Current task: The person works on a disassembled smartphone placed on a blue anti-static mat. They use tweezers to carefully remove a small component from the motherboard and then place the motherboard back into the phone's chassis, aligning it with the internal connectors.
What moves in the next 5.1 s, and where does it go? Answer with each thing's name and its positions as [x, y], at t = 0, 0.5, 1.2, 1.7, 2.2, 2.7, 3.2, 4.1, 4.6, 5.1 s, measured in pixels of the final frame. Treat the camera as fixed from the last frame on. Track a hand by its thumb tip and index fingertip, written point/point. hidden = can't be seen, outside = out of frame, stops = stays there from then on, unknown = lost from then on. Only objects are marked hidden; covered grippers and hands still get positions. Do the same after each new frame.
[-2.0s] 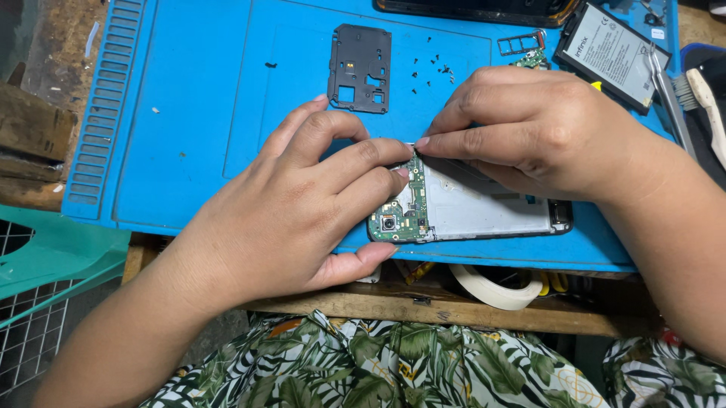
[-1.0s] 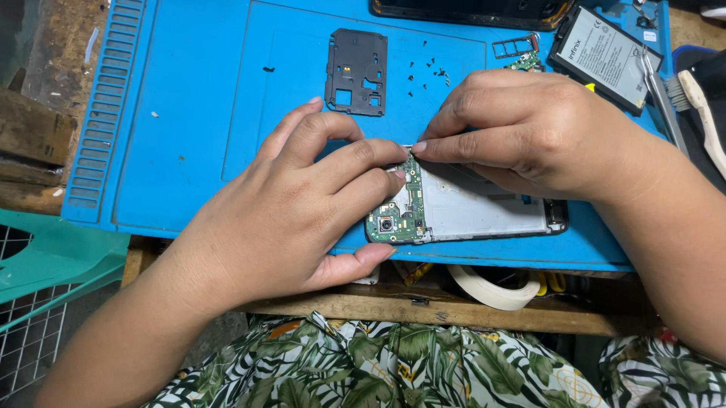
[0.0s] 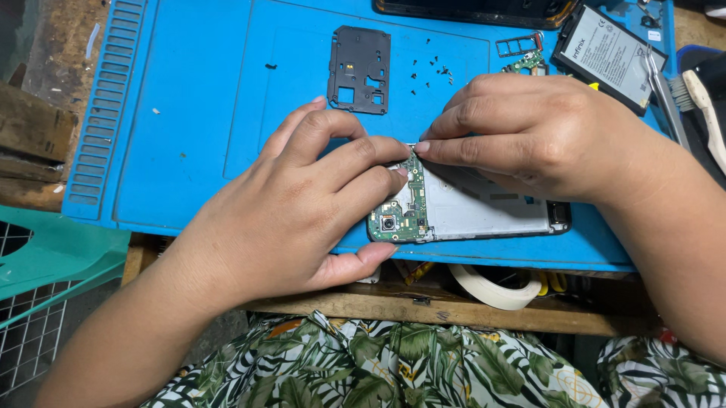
silver curved tweezers: [672, 116] [672, 116] [672, 116] [667, 113] [675, 85] [513, 150] [508, 152] [504, 150] [508, 150] [513, 149]
left hand: [382, 253]/[394, 176] [384, 253]/[393, 177] [383, 256]/[391, 184] [384, 256]/[392, 187] [380, 261]/[390, 189] [382, 260]/[393, 189] [383, 260]/[394, 188] [380, 260]/[392, 191] [379, 257]/[388, 191] [380, 255]/[395, 185]
right hand: [466, 168]/[424, 149] [459, 157]/[432, 144] [667, 81]/[685, 43] [654, 122]/[668, 92] [660, 102]/[645, 59] [511, 149]/[488, 137] [517, 155]/[481, 141] stops

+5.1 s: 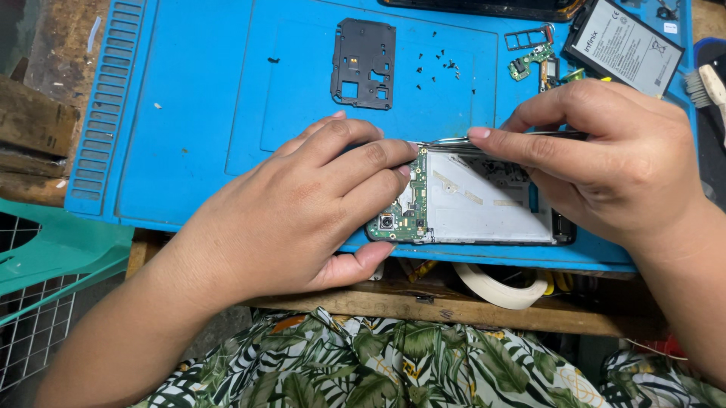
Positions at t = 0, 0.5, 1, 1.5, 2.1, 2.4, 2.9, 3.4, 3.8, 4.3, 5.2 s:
silver curved tweezers: [510, 138] [510, 139] [510, 137] [523, 132] [521, 135] [516, 139] [517, 140] [538, 140] [557, 143] [578, 146] [620, 153]
right hand: [526, 150]/[478, 136] [525, 154]/[476, 136] [524, 152]/[475, 134] [532, 145]/[489, 126] [530, 143]/[494, 130] [530, 148]/[489, 135] [528, 148]/[491, 139] [534, 146]/[517, 142] [552, 151]/[528, 147] [575, 151]/[545, 144] [606, 157]/[589, 151]

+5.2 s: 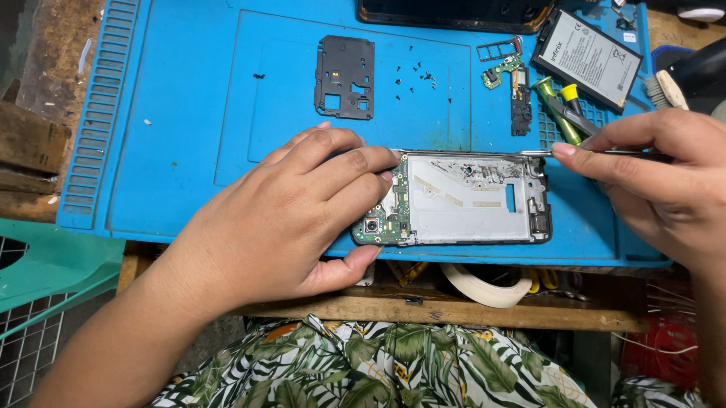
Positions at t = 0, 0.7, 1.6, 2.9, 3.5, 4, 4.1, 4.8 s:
silver curved tweezers: [592, 153] [609, 156] outside hidden [538, 110] [514, 94] [517, 86] [682, 127]
small green circuit board: [500, 70] [500, 70] [500, 70] [500, 70] [497, 78] [525, 111] [530, 118] [571, 165]
open smartphone chassis with motherboard: [451, 197] [453, 198] [452, 199] [411, 203] [408, 205] [410, 203] stops
left hand: [368, 254]/[374, 187] [370, 254]/[375, 188] [366, 256]/[374, 186] [311, 251]/[332, 182] [310, 252]/[330, 184] [311, 251]/[332, 184] [311, 254]/[332, 185] [396, 266]/[408, 169]
right hand: [580, 157]/[564, 152] [606, 166]/[585, 161] [725, 159]/outside outside [534, 117]/[511, 74] [515, 106]/[505, 71] [520, 101]/[507, 67] [606, 140]/[603, 119]

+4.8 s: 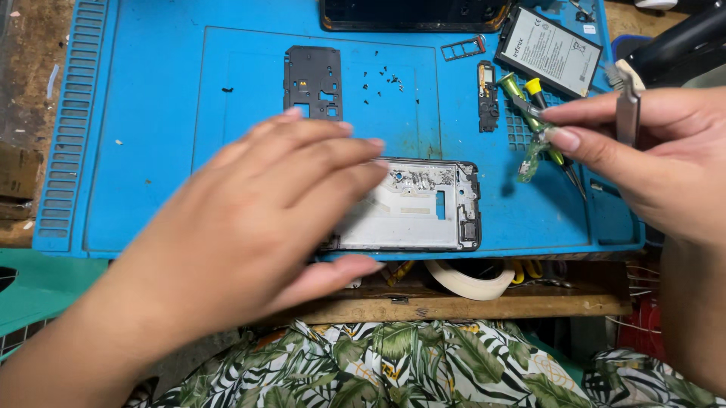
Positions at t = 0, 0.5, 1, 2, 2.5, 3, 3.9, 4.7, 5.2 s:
silver curved tweezers: [627, 111] [615, 146] [560, 266] [534, 191] [531, 161] [531, 172] [519, 163] [508, 156] [503, 161]
small green circuit board: [533, 154] [521, 166] [511, 196] [512, 210] [491, 191] [475, 196] [478, 196] [469, 194] [465, 194]
left hand: [365, 265]/[367, 169] [438, 253]/[451, 148] [439, 264]/[447, 149] [427, 270]/[440, 158] [427, 270]/[438, 163] [426, 271]/[437, 162] [426, 268]/[437, 167] [425, 273]/[443, 181] [428, 271]/[452, 192]
right hand: [561, 128]/[557, 109] [561, 157]/[555, 134] [548, 238]/[531, 215] [532, 224]/[505, 197] [509, 207]/[515, 181] [523, 194]/[504, 182] [497, 200]/[486, 175] [487, 192]/[472, 168] [482, 193]/[468, 168]

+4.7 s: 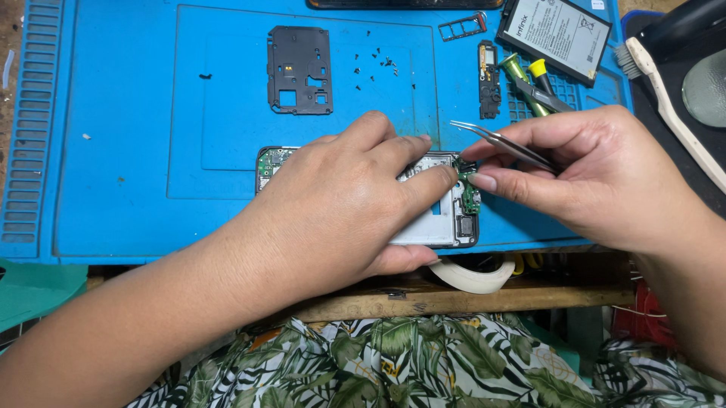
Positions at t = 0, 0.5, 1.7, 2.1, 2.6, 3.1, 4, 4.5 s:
silver curved tweezers: [508, 145] [503, 151] [553, 161] [537, 170] [538, 175] [535, 178] [542, 200] [539, 194]
left hand: [422, 269]/[440, 173] [425, 266]/[450, 184] [424, 263]/[449, 188] [423, 262]/[449, 189] [423, 264]/[453, 188] [421, 263]/[463, 191] [429, 266]/[457, 183] [426, 264]/[451, 185]
right hand: [486, 183]/[470, 158] [481, 184]/[467, 158] [561, 165]/[568, 144] [555, 174]/[556, 156] [555, 185]/[553, 166] [548, 186]/[548, 172] [567, 209]/[552, 188] [567, 205]/[548, 184]

